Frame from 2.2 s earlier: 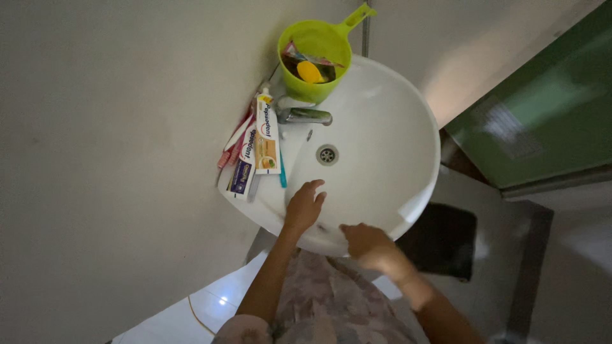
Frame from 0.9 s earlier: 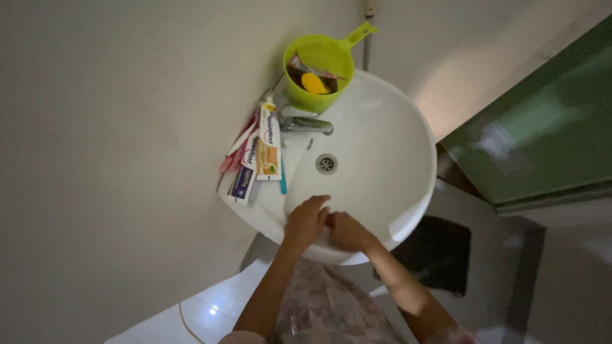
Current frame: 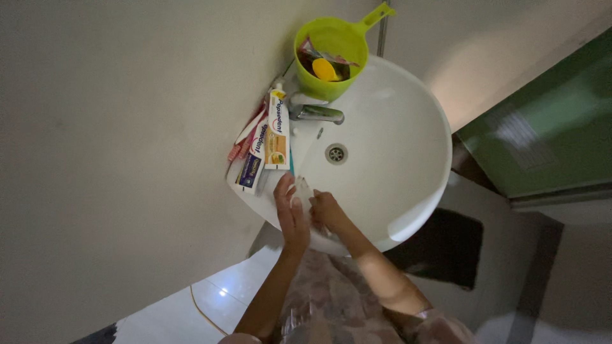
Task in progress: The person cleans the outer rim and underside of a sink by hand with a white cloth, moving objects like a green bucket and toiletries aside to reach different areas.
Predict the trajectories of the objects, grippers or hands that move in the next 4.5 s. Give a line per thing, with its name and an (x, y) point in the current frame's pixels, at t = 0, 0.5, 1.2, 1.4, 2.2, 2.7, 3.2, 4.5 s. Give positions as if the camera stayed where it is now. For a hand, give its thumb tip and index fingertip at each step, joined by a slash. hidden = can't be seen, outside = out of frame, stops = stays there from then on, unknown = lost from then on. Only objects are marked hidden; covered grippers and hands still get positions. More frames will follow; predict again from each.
white and red toothbrush: (308, 194) (312, 188) (313, 175) (318, 164) (346, 164) (338, 163) (338, 177) (372, 217)
left hand: (295, 197)/(288, 175) (299, 197)/(291, 174) (302, 198)/(296, 176) (306, 201)/(300, 180) (321, 201)/(312, 180) (336, 206)/(327, 185) (339, 210)/(331, 198) (336, 215)/(326, 206)
right hand: (308, 201)/(307, 200) (312, 181)/(310, 188) (314, 180)/(306, 178) (315, 173)/(309, 173) (347, 178)/(349, 160) (345, 184)/(345, 162) (351, 192)/(351, 170) (385, 222)/(379, 218)

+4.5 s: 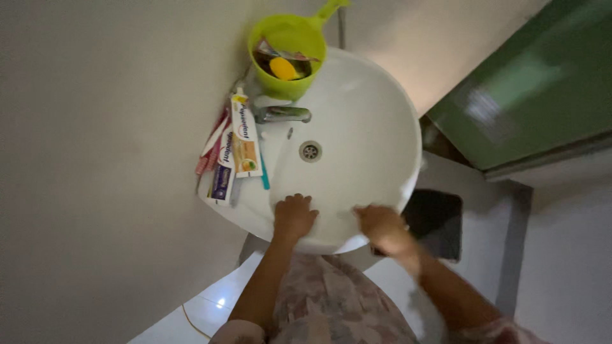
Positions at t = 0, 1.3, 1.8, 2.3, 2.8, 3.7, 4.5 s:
white and red toothbrush: (352, 211) (396, 221) (390, 230) (377, 240) (427, 190) (447, 188) (429, 213)
left hand: (317, 212)/(306, 205) (347, 224)/(335, 219) (343, 218)/(333, 208) (344, 223)/(334, 210) (379, 220)/(372, 215) (402, 208)/(391, 199) (411, 203)/(396, 191)
right hand: (364, 214)/(359, 211) (408, 241)/(399, 220) (400, 249)/(391, 228) (401, 255)/(388, 230) (445, 210)/(431, 188) (464, 208)/(455, 200) (446, 221)/(440, 205)

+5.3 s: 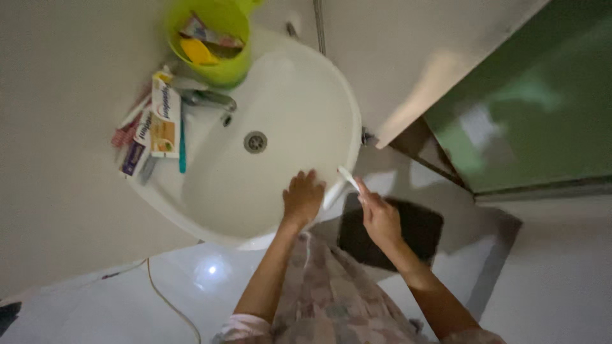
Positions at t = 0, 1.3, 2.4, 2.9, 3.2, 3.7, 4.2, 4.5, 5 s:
white and red toothbrush: (351, 181) (360, 86) (315, 71) (294, 46) (293, 42) (303, 46) (306, 39) (323, 36) (345, 25)
lime green plastic dipper with sachets: (209, 40) (209, 40) (209, 40) (209, 40) (209, 40) (209, 40) (209, 40) (244, 20) (303, 103)
left hand: (323, 187)/(312, 173) (344, 145)/(320, 131) (310, 141)/(306, 127) (312, 141)/(308, 130) (310, 138)/(306, 127) (310, 132)/(307, 121) (300, 79)/(290, 60) (275, 54)/(271, 42) (325, 120)/(320, 117)
right hand: (366, 197)/(360, 177) (386, 105)/(366, 88) (336, 86)/(317, 67) (311, 67)/(295, 47) (309, 60)/(293, 40) (320, 61)/(305, 43) (323, 61)/(313, 41) (334, 57)/(326, 36) (354, 46)/(345, 19)

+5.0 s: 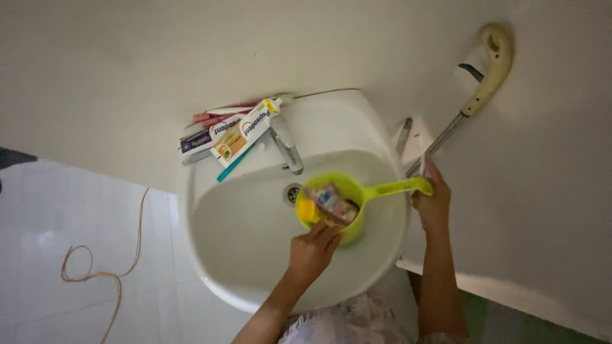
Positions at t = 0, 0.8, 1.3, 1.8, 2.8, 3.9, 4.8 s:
white and red toothbrush: (425, 161) (310, 196) (298, 217) (317, 201) (313, 192) (334, 158) (318, 127)
lime green plastic dipper with sachets: (331, 206) (268, 217) (264, 206) (254, 205) stops
left hand: (338, 237)/(336, 231) (245, 225)/(246, 221) (257, 193)/(260, 180) (273, 151)/(269, 130) (275, 131)/(267, 110) (281, 180)/(261, 156) (288, 188)/(270, 163)
right hand: (418, 184)/(429, 156) (322, 210)/(318, 191) (277, 225)/(292, 207) (312, 195)/(306, 197) (299, 178)/(309, 195) (340, 172)/(338, 155) (331, 155)/(323, 129)

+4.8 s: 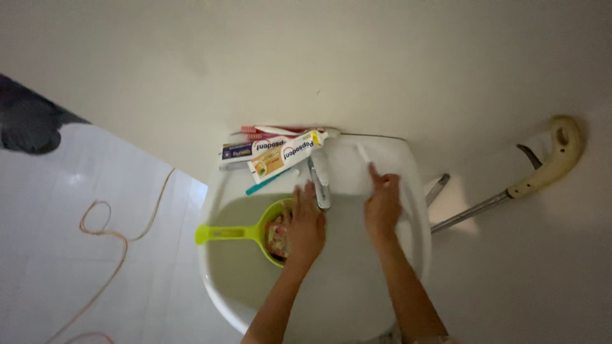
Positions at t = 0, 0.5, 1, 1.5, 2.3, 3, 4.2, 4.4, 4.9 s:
white and red toothbrush: (366, 160) (342, 159) (324, 161) (337, 167) (409, 177) (428, 186) (431, 159) (421, 152) (416, 134)
left hand: (322, 214)/(310, 185) (331, 211)/(309, 183) (319, 208)/(304, 177) (317, 208)/(303, 178) (319, 206)/(303, 174) (381, 236)/(380, 212) (426, 204)/(408, 170) (424, 193)/(403, 162) (426, 186)/(406, 154)
right hand: (372, 190)/(371, 163) (349, 189)/(344, 165) (339, 187)/(334, 164) (347, 197)/(340, 173) (409, 201)/(415, 179) (437, 202)/(437, 186) (444, 172)/(439, 158) (433, 163)/(428, 153) (431, 148)/(426, 139)

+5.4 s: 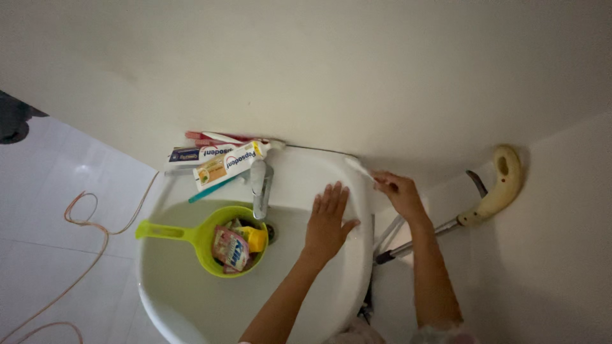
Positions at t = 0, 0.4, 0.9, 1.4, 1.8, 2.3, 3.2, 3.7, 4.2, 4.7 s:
white and red toothbrush: (364, 172) (353, 174) (356, 172) (347, 179) (366, 176) (359, 185) (368, 179) (359, 184) (365, 203) (366, 217)
right hand: (374, 183)/(370, 173) (366, 189)/(361, 176) (367, 187)/(364, 174) (360, 192)/(355, 180) (375, 196)/(371, 184) (372, 202)/(364, 189) (377, 196)/(376, 181) (368, 203)/(368, 189) (374, 221)/(374, 207) (371, 233)/(372, 220)

